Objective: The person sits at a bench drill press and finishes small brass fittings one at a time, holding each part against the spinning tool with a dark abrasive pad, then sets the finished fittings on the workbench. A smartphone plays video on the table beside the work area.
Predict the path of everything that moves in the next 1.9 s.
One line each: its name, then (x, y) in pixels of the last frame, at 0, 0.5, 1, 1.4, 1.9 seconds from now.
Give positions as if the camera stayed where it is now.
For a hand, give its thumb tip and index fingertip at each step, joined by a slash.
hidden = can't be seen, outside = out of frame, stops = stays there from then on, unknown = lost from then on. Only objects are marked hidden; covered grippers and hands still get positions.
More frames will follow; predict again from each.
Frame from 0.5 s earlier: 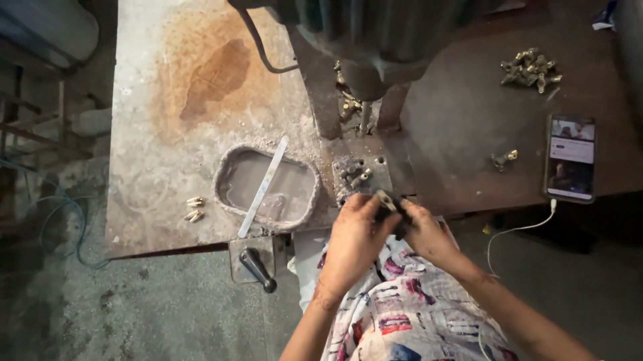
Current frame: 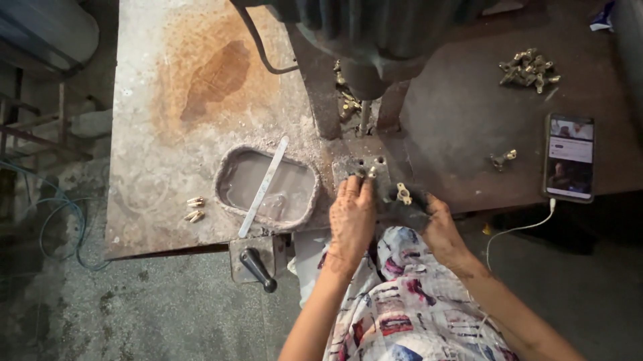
dark abrasive pad: (413, 206) (389, 157) (383, 148) (387, 148) (462, 194)
brass valve fitting: (403, 194) (373, 145) (373, 130) (373, 116) (443, 206)
small paste-coated metal piece: (358, 173) (342, 159) (350, 134) (351, 118) (354, 166)
left hand: (366, 197)/(366, 178) (346, 176)/(341, 157) (342, 164)/(335, 145) (344, 148)/(336, 129) (344, 180)/(344, 161)
right hand: (406, 209)/(398, 193) (402, 178)/(403, 151) (387, 163)/(373, 136) (379, 159)/(370, 138) (469, 187)/(445, 173)

